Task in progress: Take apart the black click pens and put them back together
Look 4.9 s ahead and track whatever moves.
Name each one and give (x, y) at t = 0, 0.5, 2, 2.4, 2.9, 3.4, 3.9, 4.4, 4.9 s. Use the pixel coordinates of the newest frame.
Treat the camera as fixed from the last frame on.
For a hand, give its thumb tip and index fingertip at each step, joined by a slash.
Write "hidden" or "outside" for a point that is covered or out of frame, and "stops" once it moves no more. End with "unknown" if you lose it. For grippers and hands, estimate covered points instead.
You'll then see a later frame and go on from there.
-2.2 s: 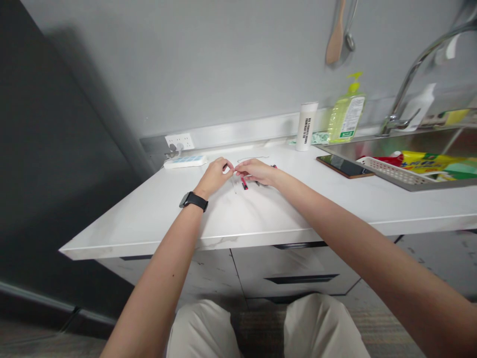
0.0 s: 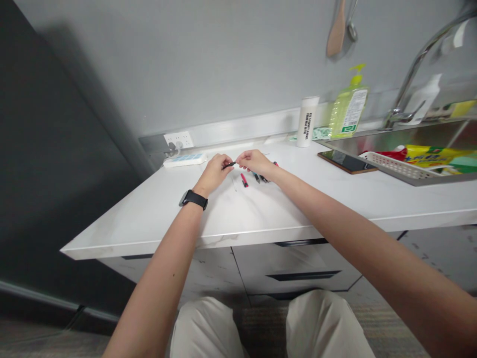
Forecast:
red click pen barrel: (244, 180) (244, 180) (244, 180) (244, 180) (244, 180) (244, 180) (245, 181) (241, 178) (240, 166)
black pen grip section: (230, 164) (226, 161) (225, 163) (229, 165) (232, 165) (227, 167) (225, 173) (223, 178) (221, 183)
thin white ink refill: hidden hidden (244, 137) (244, 147) (239, 153) (232, 158) hidden hidden hidden
left hand: (232, 169)/(232, 165) (227, 166)/(226, 158) (226, 167)/(227, 164) (231, 170)/(233, 167) (234, 169)/(236, 166) (228, 172)/(228, 168) (226, 180)/(224, 179) (237, 182)/(238, 183) (229, 166)/(232, 166)
right hand: (239, 163)/(237, 164) (237, 172)/(238, 173) (241, 152)/(240, 153) (240, 157)/(238, 154) (236, 160)/(235, 158) (245, 164)/(241, 162) (244, 181)/(241, 178) (241, 182)/(239, 176) (242, 171)/(241, 172)

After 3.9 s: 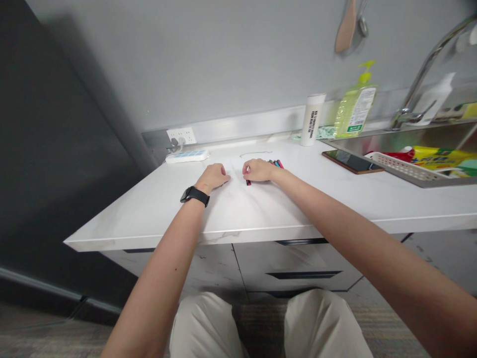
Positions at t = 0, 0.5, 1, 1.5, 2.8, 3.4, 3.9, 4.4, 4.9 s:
red click pen barrel: (247, 179) (243, 176) (243, 163) (242, 162) (239, 162) (242, 158) stops
black pen grip section: (227, 169) (226, 175) (224, 180) (224, 180) (224, 180) (224, 181) (226, 167) stops
left hand: (229, 177)/(226, 177) (240, 179)/(241, 181) (231, 164)/(234, 164) (232, 162)/(233, 161) (232, 161)/(235, 161) (228, 176)/(222, 173) (225, 163)/(225, 160) (228, 161)/(226, 143) (228, 161)/(224, 142)
right hand: (246, 178)/(244, 176) (244, 180)/(242, 174) (245, 168)/(243, 169) (244, 167)/(242, 168) (242, 166)/(239, 167) (244, 164)/(241, 165) stops

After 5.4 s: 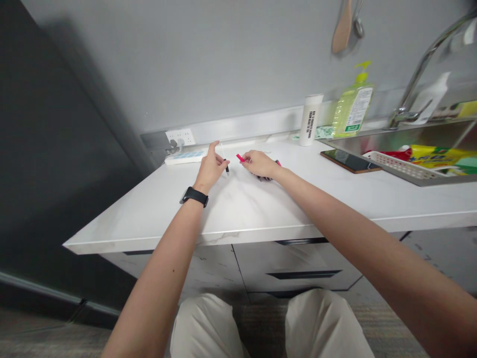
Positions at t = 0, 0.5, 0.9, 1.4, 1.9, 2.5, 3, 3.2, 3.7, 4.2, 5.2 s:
red click pen barrel: (241, 158) (241, 158) (241, 161) (243, 162) (239, 162) (244, 151) (246, 148) stops
black pen grip section: (227, 168) (222, 168) (223, 166) (224, 166) (227, 168) (241, 170) stops
thin white ink refill: (223, 152) (230, 161) (231, 163) (232, 164) hidden hidden hidden hidden hidden hidden hidden
left hand: (228, 163)/(221, 143) (223, 170)/(226, 170) (224, 170)/(227, 169) (226, 169)/(229, 169) (228, 171)/(231, 166) (243, 172)/(243, 171) (246, 170)/(246, 169) (247, 170)/(247, 169) (248, 170)/(247, 169) (247, 170)/(247, 169) (247, 170)/(243, 166)
right hand: (244, 164)/(242, 166) (246, 163)/(239, 158) (246, 163)/(238, 162) (246, 164)/(239, 163) (243, 161)/(243, 152) (240, 146)/(239, 139) (245, 142)/(242, 134) (243, 141)/(241, 134) (242, 142)/(240, 136) (242, 143)/(239, 136) (238, 146)/(242, 148)

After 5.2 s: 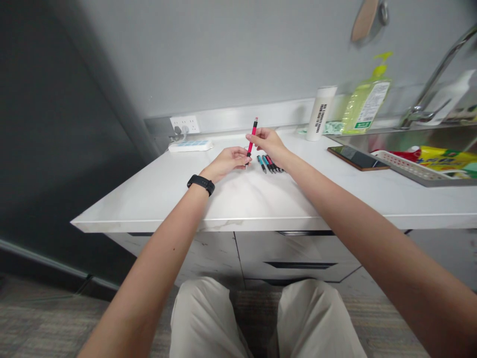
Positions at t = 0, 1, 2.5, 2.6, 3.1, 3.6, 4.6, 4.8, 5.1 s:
red click pen barrel: (253, 137) (256, 139) (254, 139) (255, 141) (256, 142) (250, 156) (256, 158) stops
black pen grip section: (247, 158) (248, 158) (247, 160) (254, 159) (254, 159) (260, 169) stops
left hand: (252, 161)/(249, 157) (252, 161)/(250, 158) (251, 155)/(245, 154) (247, 148)/(241, 152) (245, 154)/(238, 159) (248, 163)/(240, 166) (259, 174)/(260, 169) stops
right hand: (246, 135)/(248, 138) (245, 137)/(245, 141) (243, 137)/(246, 131) (246, 135)/(249, 126) (247, 135)/(248, 128) (249, 162)/(247, 155) (284, 155)/(287, 154) (281, 158)/(285, 160) (281, 157)/(281, 157)

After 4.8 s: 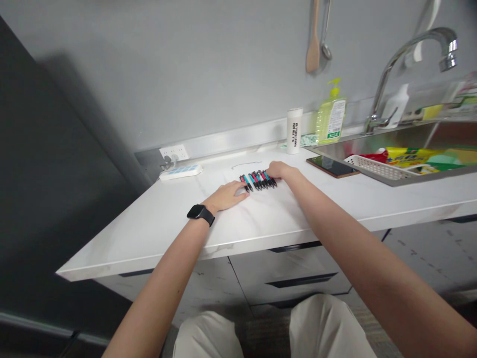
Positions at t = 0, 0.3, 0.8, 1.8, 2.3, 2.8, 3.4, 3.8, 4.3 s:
bunch of teal, red and black click pens: (261, 180) (261, 180) (260, 181) (257, 183) stops
right hand: (266, 174)/(271, 175) (266, 173)/(267, 172) (259, 175)/(253, 174) (248, 182)/(253, 179) (247, 184)/(250, 181) (246, 183)/(250, 172) (244, 183)/(251, 173) (243, 183)/(251, 174) (249, 179)/(251, 175)

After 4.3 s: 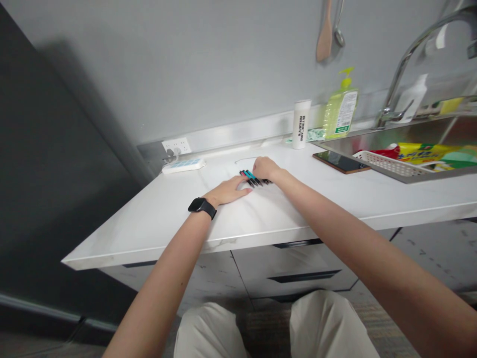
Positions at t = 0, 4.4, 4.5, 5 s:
right hand: (253, 174)/(255, 170) (270, 161)/(273, 159) (272, 163)/(275, 163) (269, 171)/(272, 170)

